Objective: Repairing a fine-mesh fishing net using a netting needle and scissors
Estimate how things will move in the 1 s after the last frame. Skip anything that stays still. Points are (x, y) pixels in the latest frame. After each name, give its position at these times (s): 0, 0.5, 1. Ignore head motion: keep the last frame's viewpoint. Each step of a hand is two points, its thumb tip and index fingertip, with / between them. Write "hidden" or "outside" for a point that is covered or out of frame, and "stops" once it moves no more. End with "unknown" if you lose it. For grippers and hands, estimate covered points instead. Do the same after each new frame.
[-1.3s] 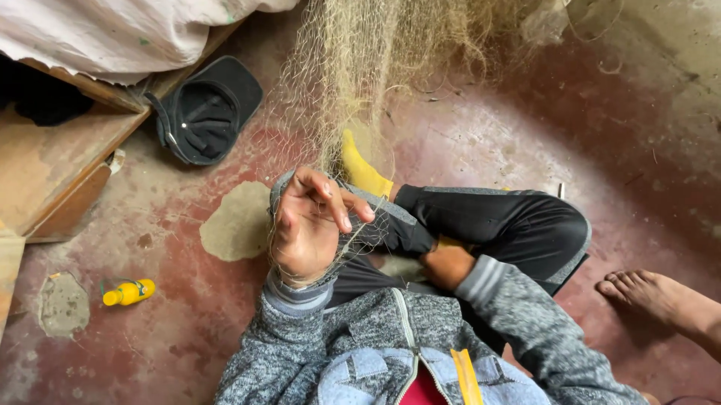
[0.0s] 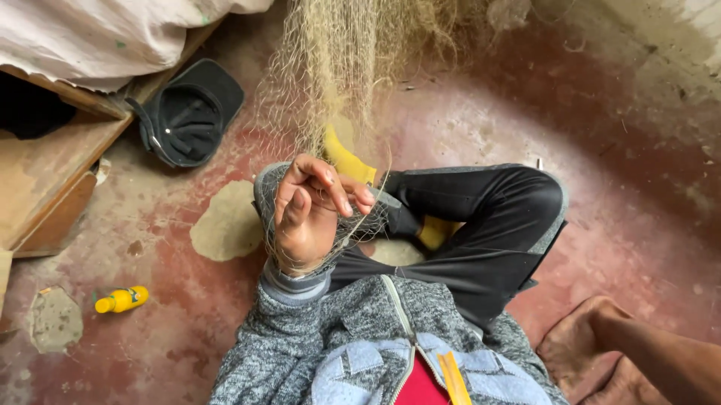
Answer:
right hand: (520, 236)/(540, 215) (497, 230)/(511, 212) (482, 235)/(496, 213)

